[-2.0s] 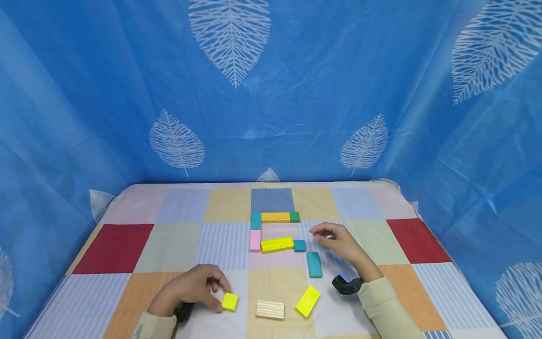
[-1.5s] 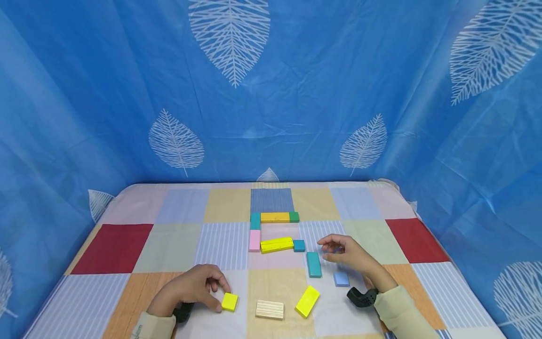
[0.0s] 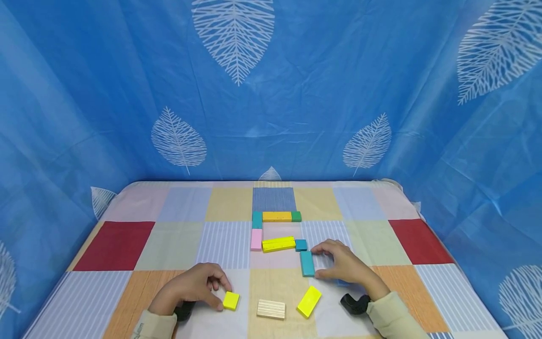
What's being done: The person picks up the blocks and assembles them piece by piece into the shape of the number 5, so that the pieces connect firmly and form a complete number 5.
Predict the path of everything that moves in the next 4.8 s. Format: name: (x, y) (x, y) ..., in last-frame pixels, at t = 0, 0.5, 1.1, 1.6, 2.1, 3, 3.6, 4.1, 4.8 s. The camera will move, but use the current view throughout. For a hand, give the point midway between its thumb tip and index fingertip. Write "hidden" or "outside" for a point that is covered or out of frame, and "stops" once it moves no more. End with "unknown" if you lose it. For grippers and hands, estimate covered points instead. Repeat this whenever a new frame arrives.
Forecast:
yellow rectangular block: (309, 301) (309, 301) (309, 301) (309, 301) (309, 301) (308, 300) (309, 300) (305, 295) (302, 288)
right hand: (314, 266) (312, 267) (311, 266) (311, 267) (313, 266) (315, 292) (314, 300) (309, 297) (305, 289)

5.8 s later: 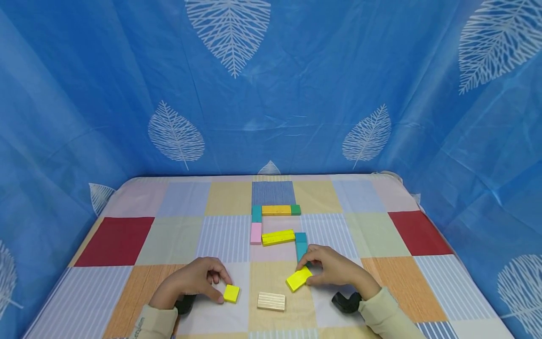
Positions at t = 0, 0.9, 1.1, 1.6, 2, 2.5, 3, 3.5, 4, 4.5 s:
striped natural wood block: (271, 301) (271, 301) (271, 301) (270, 301) (270, 300) (270, 295) (272, 289) stops
right hand: (303, 279) (291, 275) (284, 283) (274, 304) (275, 307) (274, 299) (275, 293) (276, 290) (277, 290) (282, 278)

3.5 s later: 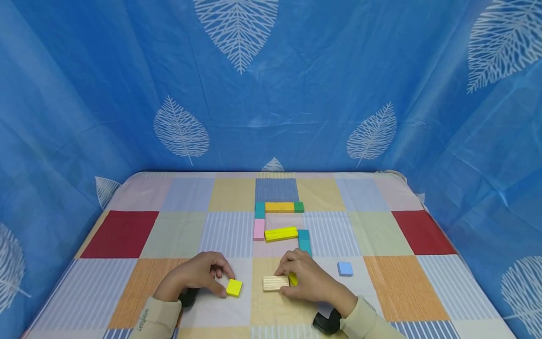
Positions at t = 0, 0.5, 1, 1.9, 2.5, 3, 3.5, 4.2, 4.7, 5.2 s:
small yellow square block: (234, 288) (234, 288) (234, 288) (234, 288) (234, 288) (237, 286) (241, 284) (250, 282) (255, 282) (255, 282)
left hand: (230, 290) (230, 290) (230, 289) (231, 289) (231, 289) (233, 289) (238, 288) (247, 285) (251, 285) (251, 285)
right hand: (279, 286) (280, 286) (285, 274) (333, 250) (347, 269) (345, 270) (344, 266) stops

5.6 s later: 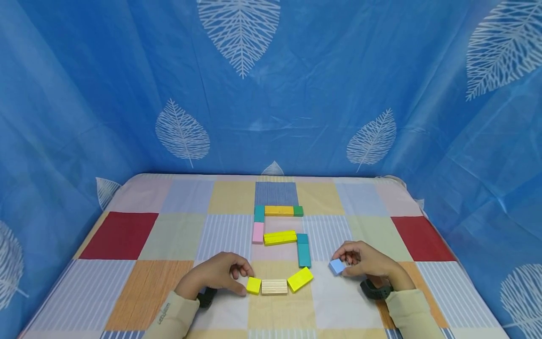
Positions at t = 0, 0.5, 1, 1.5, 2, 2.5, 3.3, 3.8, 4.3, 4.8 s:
small light blue square block: (337, 266) (331, 262) (321, 256) (309, 256) (299, 255) (284, 254) (265, 257) (259, 260) stops
right hand: (341, 268) (334, 263) (324, 259) (312, 258) (301, 257) (287, 257) (268, 261) (264, 264) (263, 264) (271, 258)

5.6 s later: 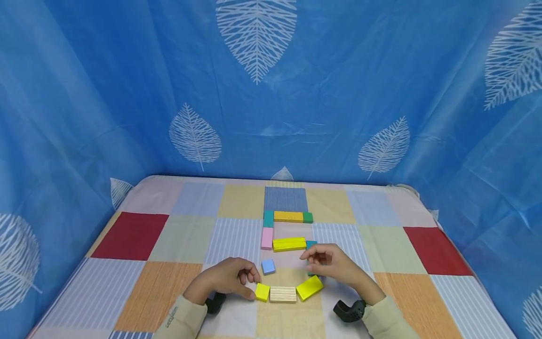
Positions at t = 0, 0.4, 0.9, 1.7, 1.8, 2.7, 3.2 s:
small light blue square block: (268, 266) (268, 266) (268, 266) (268, 268) (268, 268) (248, 269) (251, 274)
left hand: (257, 294) (257, 294) (258, 291) (266, 272) (266, 272) (245, 274) (251, 277)
right hand: (307, 265) (318, 275) (319, 285) stops

